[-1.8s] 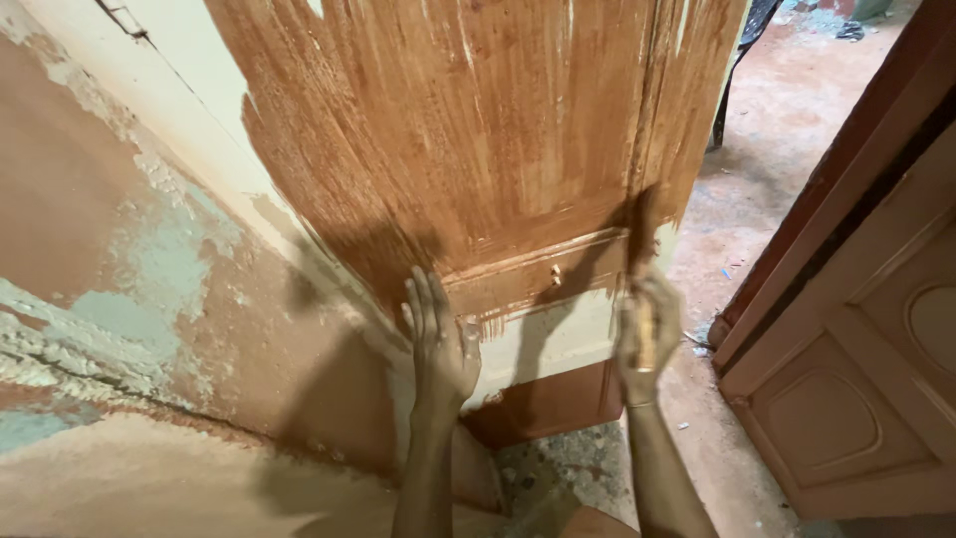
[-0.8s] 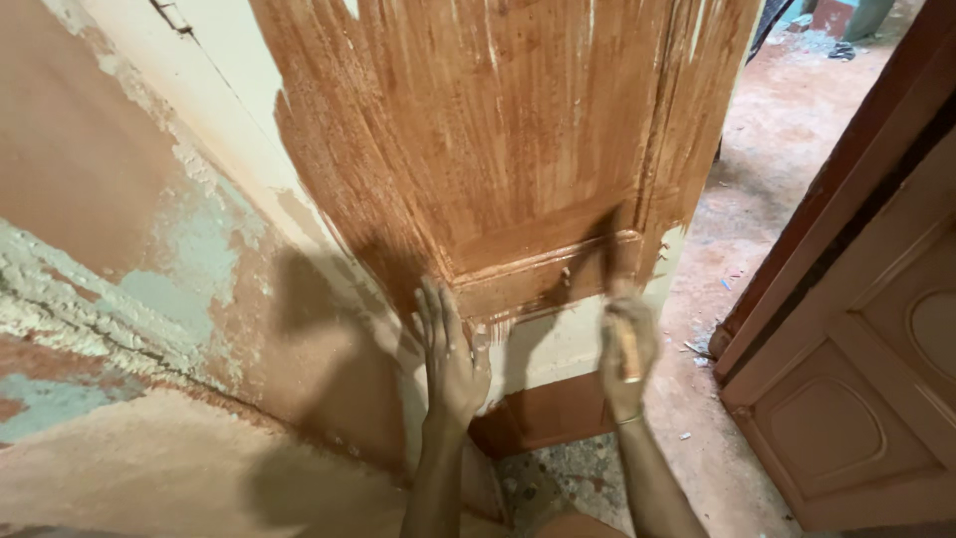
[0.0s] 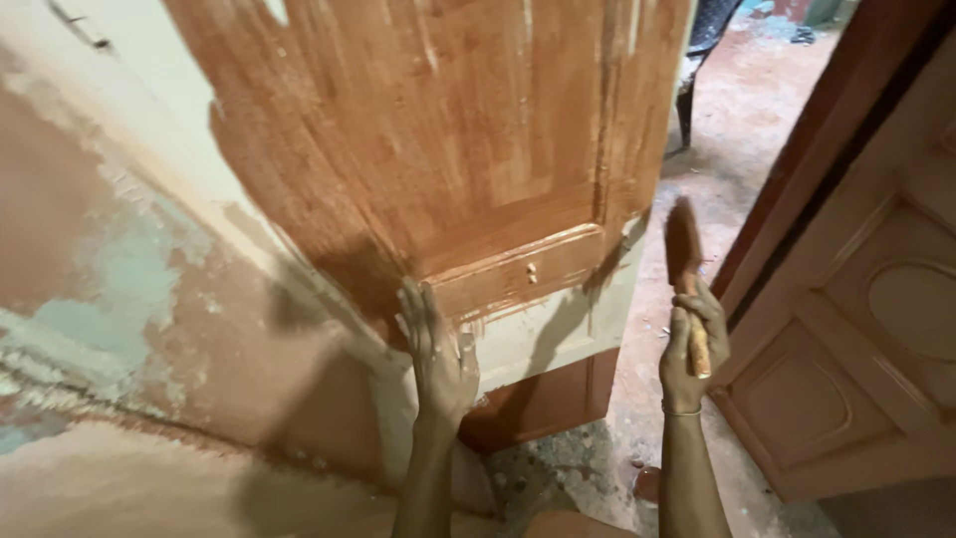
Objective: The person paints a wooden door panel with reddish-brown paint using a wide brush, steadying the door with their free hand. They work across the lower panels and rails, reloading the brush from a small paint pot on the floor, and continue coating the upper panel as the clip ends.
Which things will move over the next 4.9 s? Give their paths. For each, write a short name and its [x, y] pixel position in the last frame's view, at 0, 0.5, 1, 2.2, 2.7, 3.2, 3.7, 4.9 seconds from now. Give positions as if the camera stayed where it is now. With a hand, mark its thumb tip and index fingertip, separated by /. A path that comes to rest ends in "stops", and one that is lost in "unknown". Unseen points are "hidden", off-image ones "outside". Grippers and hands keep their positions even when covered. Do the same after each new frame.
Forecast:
wide paintbrush with wooden handle: [689, 284] [661, 305] [708, 260] [666, 351] [696, 279] [681, 287] [705, 285] [568, 338]
left hand: [464, 324]/[422, 281] [571, 318]/[537, 271] [576, 311]/[542, 271] [578, 315]/[543, 278] [572, 318]/[536, 279] [569, 322]/[533, 284] [551, 329]/[515, 294] [507, 322]/[472, 279]
right hand: [677, 306]/[678, 297] [657, 325]/[662, 315] [708, 290]/[710, 277] [653, 346]/[653, 337] [691, 303]/[693, 292] [684, 310]/[685, 300] [704, 299]/[715, 291] [599, 335]/[592, 332]

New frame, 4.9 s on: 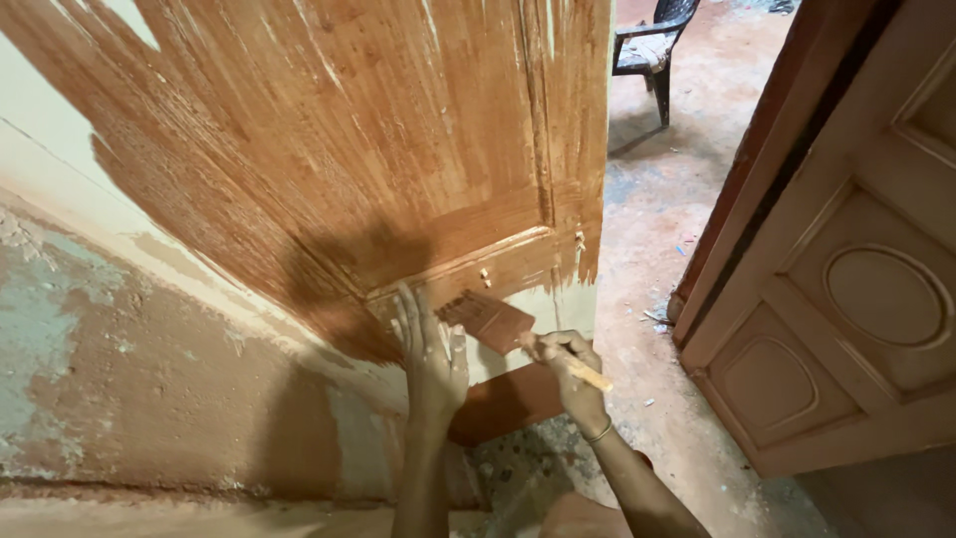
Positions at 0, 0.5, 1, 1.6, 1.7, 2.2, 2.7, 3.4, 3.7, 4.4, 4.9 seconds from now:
wide paintbrush with wooden handle: [523, 339] [600, 295] [588, 292] [430, 364] [436, 349] [438, 407] [355, 307] [346, 352] [191, 175] [414, 383] [370, 329]
left hand: [458, 328]/[419, 286] [445, 334]/[406, 295] [423, 347]/[385, 308] [388, 359]/[347, 324] [381, 363]/[341, 330] [380, 371]/[339, 342] [370, 383]/[326, 355] [356, 384]/[310, 354] [351, 380]/[304, 349] [346, 395]/[304, 364] [349, 392]/[307, 359]
right hand: [553, 335]/[547, 332] [602, 308]/[604, 298] [588, 307]/[596, 301] [443, 385]/[447, 370] [445, 384]/[446, 367] [444, 419]/[427, 398] [378, 355]/[368, 344] [376, 366]/[328, 356] [259, 250]/[232, 244] [433, 398]/[402, 389] [386, 371]/[375, 362]

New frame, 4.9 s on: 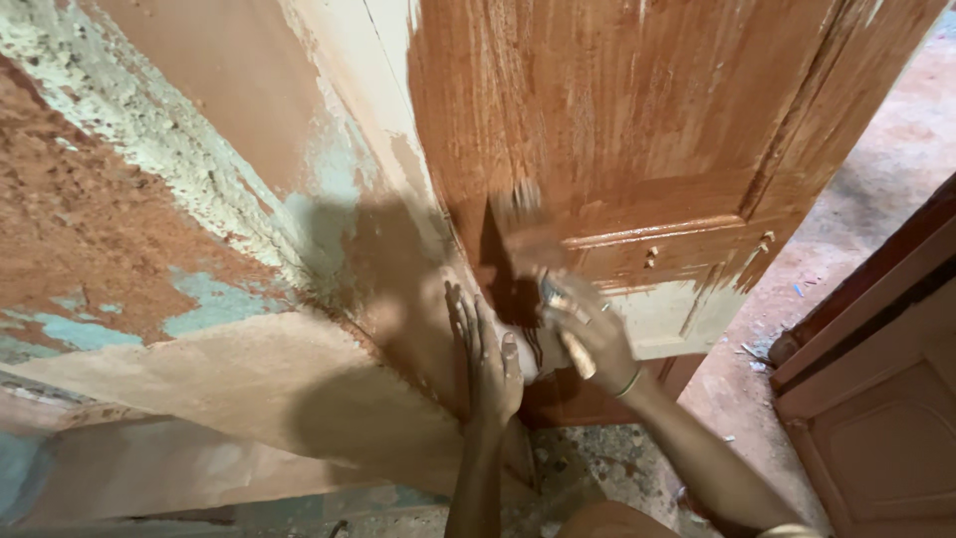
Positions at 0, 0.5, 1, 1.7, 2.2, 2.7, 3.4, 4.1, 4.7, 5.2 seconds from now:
wide paintbrush with wooden handle: [544, 276] [627, 338] [701, 344] [842, 354] [666, 360] [831, 354] [618, 355] [575, 360] [721, 347] [622, 353]
left hand: [508, 332]/[475, 291] [542, 337]/[513, 295] [549, 339]/[527, 289] [599, 324]/[572, 285] [598, 337]/[563, 299] [582, 325]/[554, 286] [552, 335]/[524, 293] [536, 336]/[511, 297] stops
right hand: [549, 321]/[544, 309] [629, 342]/[622, 335] [696, 330]/[698, 326] [835, 354]/[831, 345] [667, 357]/[655, 352] [820, 348]/[817, 344] [625, 355]/[620, 338] [586, 350]/[583, 350] [717, 332]/[718, 326] [609, 348]/[598, 337]

